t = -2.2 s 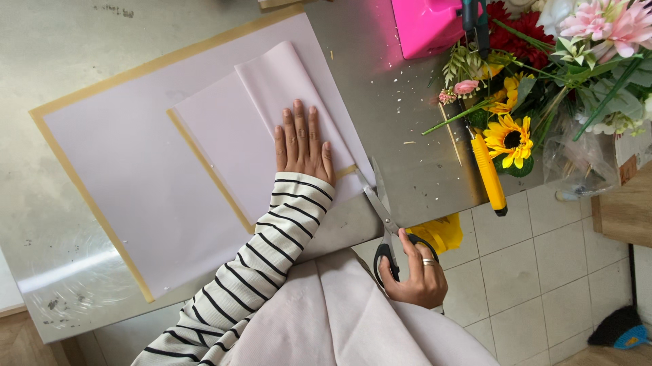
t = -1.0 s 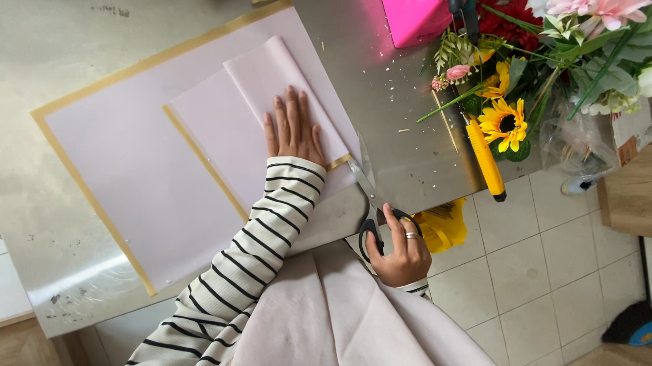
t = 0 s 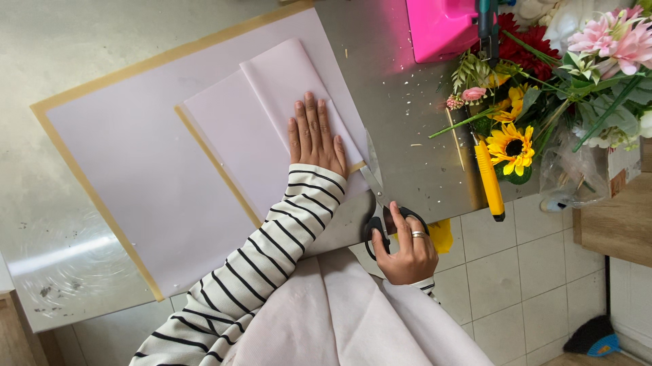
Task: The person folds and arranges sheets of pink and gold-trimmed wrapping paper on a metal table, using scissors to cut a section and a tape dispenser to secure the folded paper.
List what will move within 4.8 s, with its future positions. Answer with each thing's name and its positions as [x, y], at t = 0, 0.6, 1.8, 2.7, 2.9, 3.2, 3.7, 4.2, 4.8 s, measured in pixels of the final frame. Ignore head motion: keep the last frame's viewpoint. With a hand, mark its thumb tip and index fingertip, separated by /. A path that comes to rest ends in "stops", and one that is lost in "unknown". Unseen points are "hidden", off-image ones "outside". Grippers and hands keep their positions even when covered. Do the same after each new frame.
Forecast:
black-handled scissors: [381, 198] [374, 193] [349, 90] [394, 73] stops
small pink gold-trimmed paper: [267, 128] [266, 125] [274, 133] [294, 132] [292, 128] [541, 27] [528, 42] [499, 88] [499, 88]
large pink gold-trimmed paper: [175, 163] [175, 163] [175, 163] [175, 163] [175, 163] [175, 163] [175, 163] [238, 120] [239, 118]
left hand: [338, 135]/[321, 101] [339, 134]/[319, 100] [340, 132]/[312, 98] [275, 184]/[215, 162] [272, 180]/[211, 161] [324, 232]/[289, 170] [329, 211]/[334, 187] [270, 198]/[285, 199] [264, 182]/[267, 181]
right hand: [375, 229]/[394, 205] [374, 222]/[387, 198] [352, 116]/[352, 84] [323, 140]/[351, 116] [320, 136]/[338, 119] [511, 85]/[553, 77] [499, 86]/[547, 51] [319, 111]/[336, 55] [324, 95]/[339, 52]

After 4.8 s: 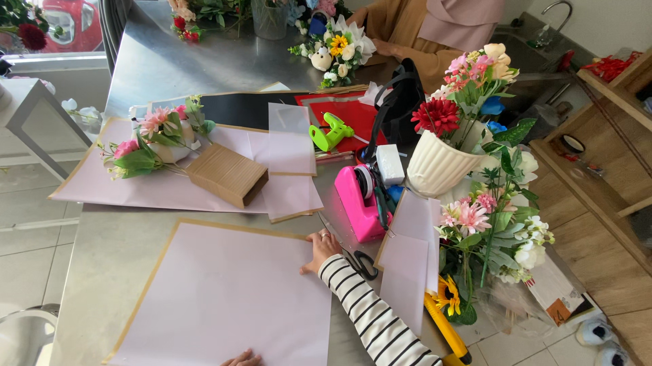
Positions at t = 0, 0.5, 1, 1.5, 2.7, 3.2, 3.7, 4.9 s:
large pink gold-trimmed paper: [236, 295] [229, 294] [221, 295] [233, 277] [229, 305] [212, 312] [233, 304] [235, 305]
left hand: [255, 353]/[257, 352] [245, 359]/[252, 361] [241, 303]/[256, 280] [227, 327]/[234, 324] outside [194, 357]/[200, 342] [259, 354]/[254, 330] outside/[264, 360]
right hand: [301, 272]/[309, 242] [302, 269]/[301, 235] [278, 324]/[263, 322] outside/[269, 364] [364, 280]/[374, 284] [260, 360]/[268, 354] [280, 341]/[277, 304] [279, 325]/[276, 296]

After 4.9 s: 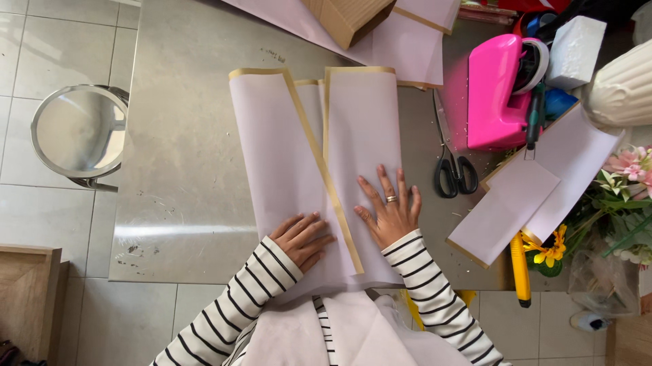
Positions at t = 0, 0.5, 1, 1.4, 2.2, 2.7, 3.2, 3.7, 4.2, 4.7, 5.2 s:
large pink gold-trimmed paper: [324, 178] [329, 178] [329, 173] [333, 171] [334, 173] [335, 171] [335, 174] [334, 176] [334, 176] [332, 174] [329, 170]
left hand: [325, 252]/[333, 235] [328, 253]/[327, 208] [329, 230]/[324, 187] [334, 215]/[340, 183] [334, 215]/[338, 178] [337, 219]/[334, 175] [336, 227]/[337, 181] [336, 232]/[341, 187] [340, 231]/[340, 183] stops
right hand: [355, 209]/[360, 179] [339, 200]/[338, 170] [337, 201]/[335, 170] [339, 204]/[341, 170] [341, 199]/[345, 165] [346, 195]/[343, 167] [350, 192]/[345, 168] [353, 199]/[353, 171] [345, 222]/[344, 195] [345, 218]/[342, 191] [344, 217]/[342, 190]

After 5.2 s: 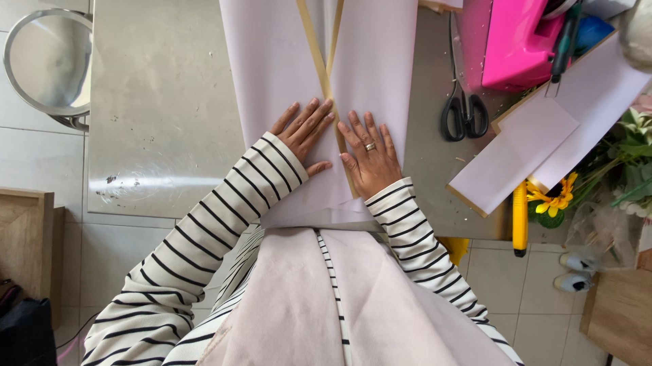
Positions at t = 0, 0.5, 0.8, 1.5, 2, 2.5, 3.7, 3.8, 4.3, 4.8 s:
left hand: [334, 170]/[334, 116] [333, 167]/[332, 114] [333, 167]/[332, 114] [333, 164]/[332, 112] [333, 165]/[332, 111] [334, 167]/[333, 113] [329, 146]/[331, 103] [329, 146]/[331, 103] [331, 150]/[331, 103] [335, 156]/[330, 103]
right hand: [340, 157]/[339, 126] [341, 154]/[339, 124] [344, 152]/[341, 123] [352, 143]/[346, 116] [351, 144]/[346, 117] [352, 143]/[347, 117] [400, 123]/[395, 93] [395, 138]/[392, 106] [348, 171]/[348, 138] [387, 161]/[390, 129]

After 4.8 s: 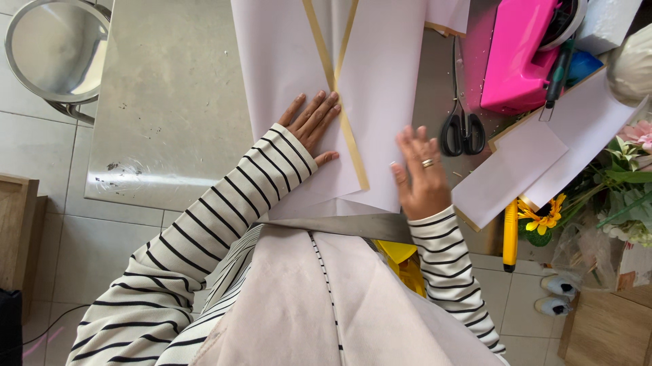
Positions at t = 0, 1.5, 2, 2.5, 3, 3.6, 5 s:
right hand: [391, 166]/[396, 136] [358, 193]/[353, 162] [369, 202]/[370, 171] [344, 37]/[343, 9] outside [343, 30]/outside [509, 106]/[509, 102]

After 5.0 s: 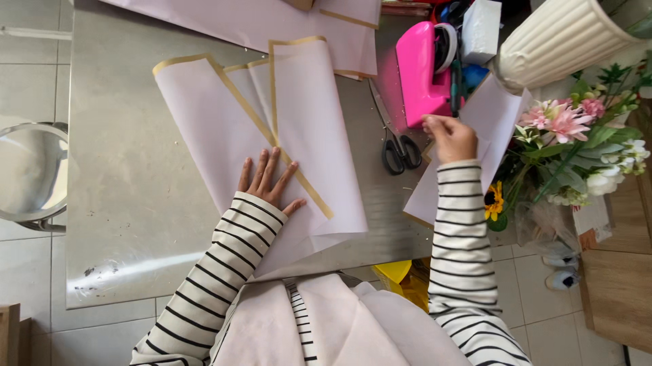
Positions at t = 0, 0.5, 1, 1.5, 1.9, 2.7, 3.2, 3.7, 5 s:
large pink gold-trimmed paper: [275, 153] [273, 157] [272, 152] [273, 142] [273, 136] [272, 136] [272, 139] [268, 147] [269, 155]
white foam block: [481, 30] [476, 18] [467, 25] [467, 25] [467, 25] [467, 25] [467, 25] [467, 25] hidden
left hand: [306, 204]/[297, 163] [307, 202]/[296, 163] [307, 201]/[297, 162] [306, 198]/[296, 159] [307, 193]/[295, 156] [307, 193]/[295, 156] [306, 195]/[294, 157] [303, 199]/[294, 161] [310, 185]/[289, 150]
right hand: [429, 118]/[428, 115] [446, 99]/[474, 88] [433, 97]/[451, 70] [454, 59]/[451, 25] [459, 42]/[451, 35] [447, 54]/[449, 72] [465, 86]/[459, 92] [454, 106]/[454, 111] [322, 215]/[340, 220]

